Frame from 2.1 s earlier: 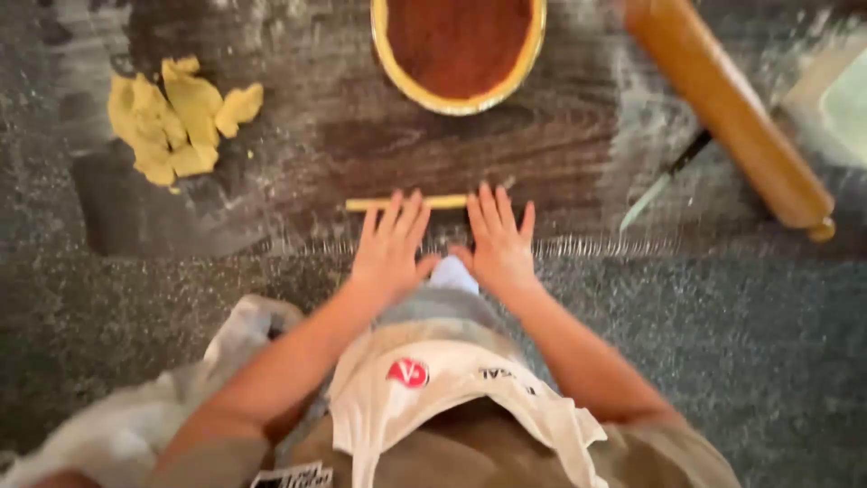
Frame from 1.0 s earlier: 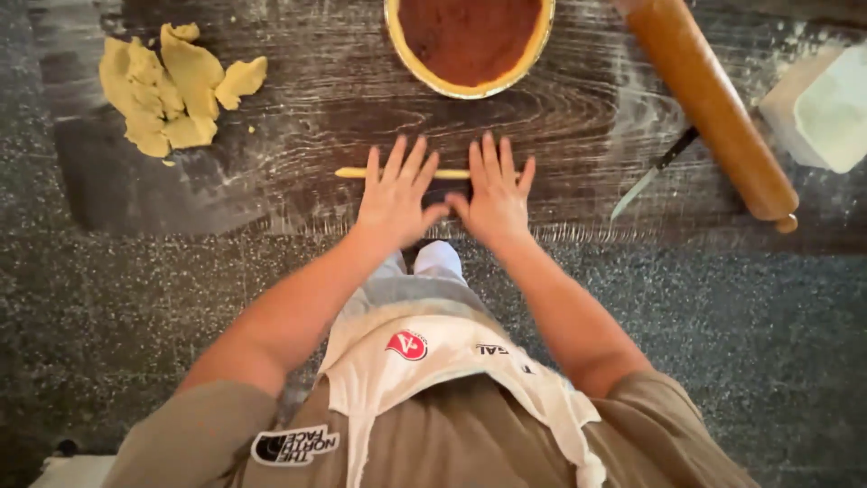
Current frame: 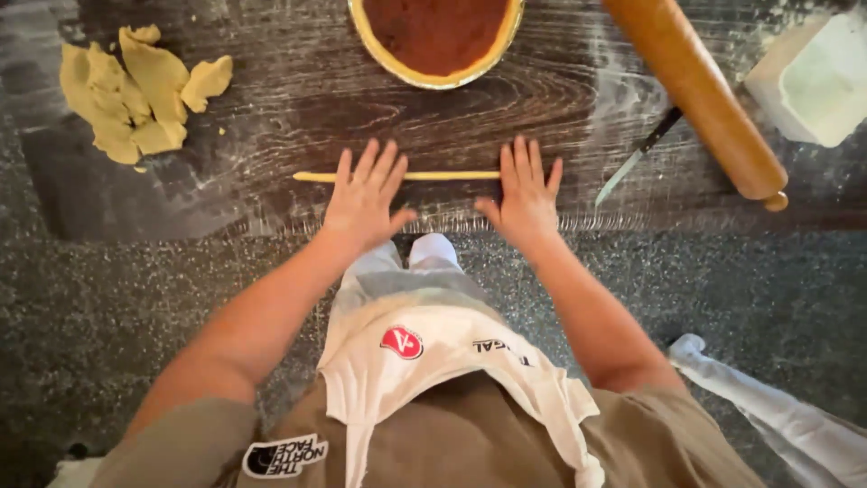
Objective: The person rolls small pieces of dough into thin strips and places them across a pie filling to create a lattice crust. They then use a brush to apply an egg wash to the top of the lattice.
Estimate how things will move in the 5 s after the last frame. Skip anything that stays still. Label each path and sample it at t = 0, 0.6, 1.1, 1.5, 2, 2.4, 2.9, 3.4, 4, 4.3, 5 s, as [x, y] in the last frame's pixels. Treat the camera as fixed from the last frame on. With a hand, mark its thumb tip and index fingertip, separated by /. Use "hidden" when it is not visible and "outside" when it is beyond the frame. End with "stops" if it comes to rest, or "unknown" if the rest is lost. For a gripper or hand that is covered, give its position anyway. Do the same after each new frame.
thin dough strip: [420, 175] [413, 182] [413, 183] [416, 177] [407, 171] [409, 188] [417, 30] [414, 20] [460, 7] [437, 7] [437, 7]
thin dough strip: hidden hidden hidden hidden hidden hidden hidden hidden [294, 57] [358, 28] [435, 169]
left hand: [418, 219]/[405, 158] [471, 238]/[458, 183] [445, 239]/[431, 183] [433, 223]/[412, 170] [476, 224]/[466, 165] [504, 200]/[514, 161] [364, 23]/[361, 27] outside outside [352, 17]/[357, 17] [450, 215]/[442, 172]
right hand: [473, 204]/[505, 147] [452, 234]/[468, 179] [480, 237]/[507, 179] [497, 214]/[526, 161] [458, 220]/[473, 165] [530, 180]/[530, 173] [513, 4]/[516, 1] [500, 2]/[499, 1] outside [353, 135]/[347, 104] [461, 223]/[475, 170]

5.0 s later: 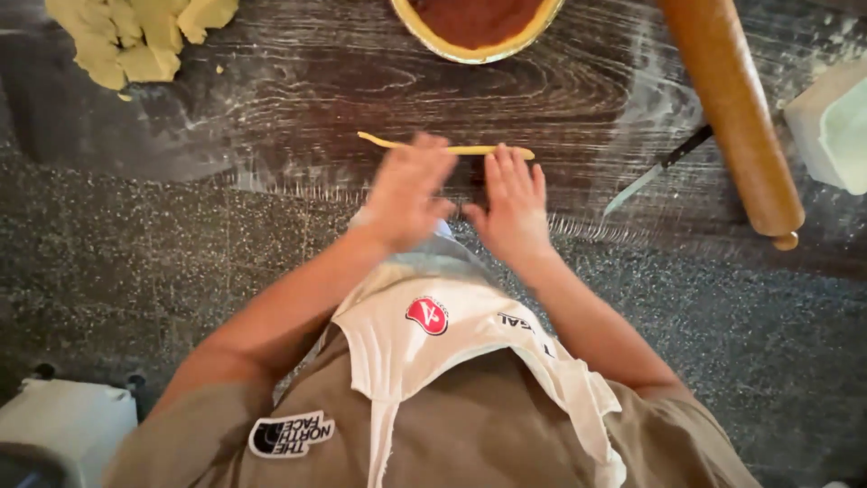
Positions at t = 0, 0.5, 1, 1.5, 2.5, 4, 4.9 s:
thin dough strip: [447, 149] [465, 121] [456, 147] [464, 165] [464, 174] outside outside
left hand: [455, 200]/[454, 154] [483, 160]/[471, 97] [514, 201]/[503, 133] [492, 245]/[484, 173] [465, 239]/[462, 178] outside outside
right hand: [465, 210]/[489, 157] [486, 141]/[532, 85] [482, 183]/[511, 117] [497, 225]/[532, 168] [521, 227]/[561, 176] outside [346, 56]/[356, 34]

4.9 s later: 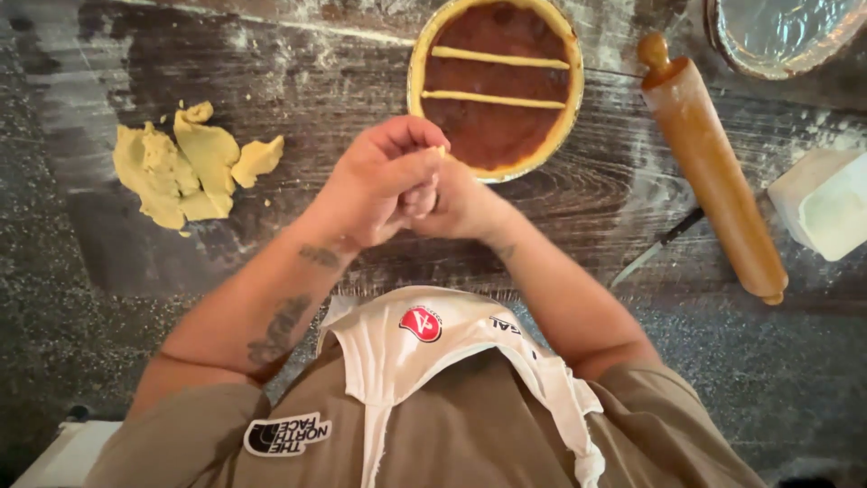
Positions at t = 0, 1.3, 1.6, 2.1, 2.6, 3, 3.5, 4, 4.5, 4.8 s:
thin dough strip: [440, 153] [462, 240] [508, 195] [489, 26] [456, 26] [504, 33] stops
piece of yellow dough: hidden hidden hidden hidden hidden [413, 147] [413, 226] [480, 241] [403, 276] [296, 173]
left hand: [435, 164]/[440, 144] [495, 278]/[513, 245] [486, 225]/[492, 209] [449, 26]/[443, 31] [449, 24]/[450, 33] [394, 83]/[412, 93] [369, 227]/[373, 218] [383, 223]/[386, 217] [267, 179]/[261, 143] [272, 182]/[263, 157]
right hand: [399, 221]/[407, 203] [528, 250]/[533, 245] [575, 197]/[569, 186] [539, 26]/[542, 26] [473, 21]/[468, 26] [449, 126]/[415, 123] [453, 226]/[443, 216] [512, 251]/[510, 244] [401, 282]/[407, 279] [314, 187]/[302, 155]

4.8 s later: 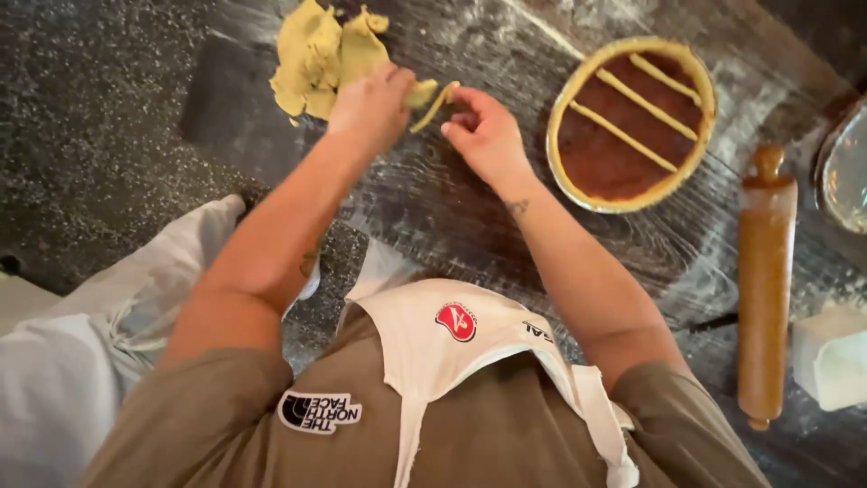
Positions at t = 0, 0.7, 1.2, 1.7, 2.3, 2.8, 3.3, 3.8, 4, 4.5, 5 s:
piece of yellow dough: [435, 107] [429, 98] [439, 107] [593, 265] [609, 345] [602, 244] [533, 259] [534, 223] hidden hidden hidden
left hand: [401, 107]/[405, 82] [389, 86]/[388, 85] [396, 90]/[406, 64] [604, 291]/[594, 264] [656, 300]/[617, 348] [574, 253]/[588, 218] [546, 188]/[554, 180] [548, 177]/[561, 192] [748, 187]/[778, 190] [736, 224]/[761, 257] [715, 228]/[738, 230]
right hand: [447, 127]/[450, 94] [424, 99]/[430, 87] [431, 115]/[434, 99] [640, 233]/[591, 239] [700, 322]/[696, 283] [599, 241]/[624, 229] [578, 241]/[578, 223] [519, 227]/[521, 230] [620, 341]/[768, 189] [705, 398]/outside [555, 479]/[699, 280]

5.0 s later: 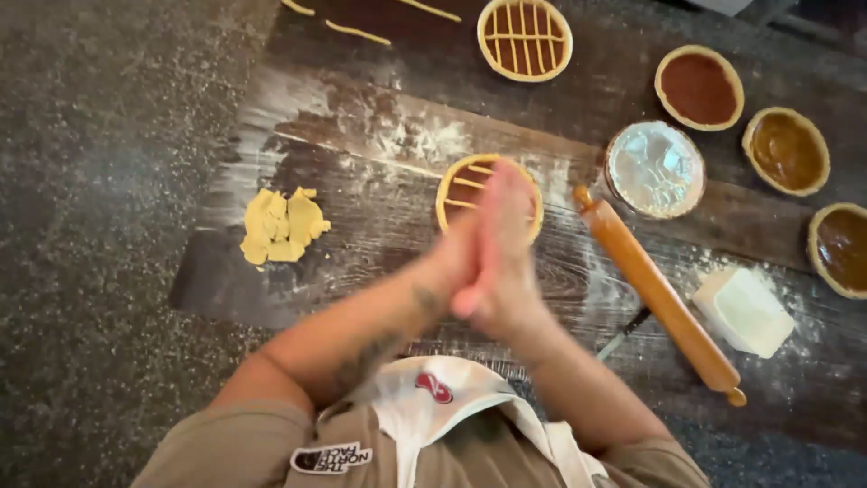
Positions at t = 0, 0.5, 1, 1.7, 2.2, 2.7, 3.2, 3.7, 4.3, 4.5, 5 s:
piece of yellow dough: hidden [450, 276] [415, 235] [381, 196] [425, 305] [433, 309] [431, 306] [430, 314] [429, 323] [426, 324] [438, 309]
left hand: [495, 201]/[526, 210] [448, 234]/[459, 252] [405, 195]/[397, 175] [400, 216]/[398, 192] [459, 318]/[442, 280] [437, 362]/[435, 316] [420, 337]/[425, 297] [424, 340]/[429, 291] [406, 362]/[417, 309] [419, 385]/[429, 330] [434, 330]/[434, 290]
right hand: [462, 339]/[481, 210] [464, 320]/[483, 242] [567, 298]/[559, 300] [574, 306]/[563, 305] [567, 300]/[557, 306] [429, 356]/[452, 317] [419, 348]/[443, 308] [411, 329]/[434, 292] [422, 351]/[459, 312] [404, 364]/[434, 326] [434, 329]/[468, 300]

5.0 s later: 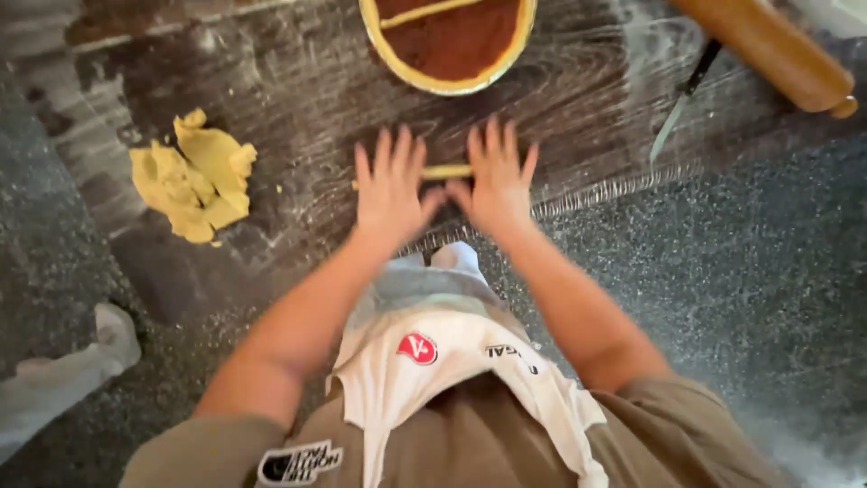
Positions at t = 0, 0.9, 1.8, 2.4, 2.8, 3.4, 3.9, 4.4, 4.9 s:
piece of yellow dough: [440, 172] [439, 204] [448, 184] [435, 196] [431, 173] [440, 187] [444, 169] [440, 163] [436, 159]
left hand: [448, 203]/[425, 152] [462, 268]/[442, 210] [410, 226]/[378, 178] [448, 253]/[415, 193] [468, 210]/[446, 153] [451, 234]/[424, 182] [441, 189]/[406, 139] [509, 182]/[476, 127] [483, 161]/[442, 113]
right hand: [447, 197]/[472, 142] [443, 257]/[448, 200] [499, 206]/[524, 148] [478, 241]/[490, 181] [456, 203]/[465, 144] [517, 211]/[540, 160] [536, 165]/[559, 106] [509, 175]/[535, 110] [547, 119]/[582, 61]

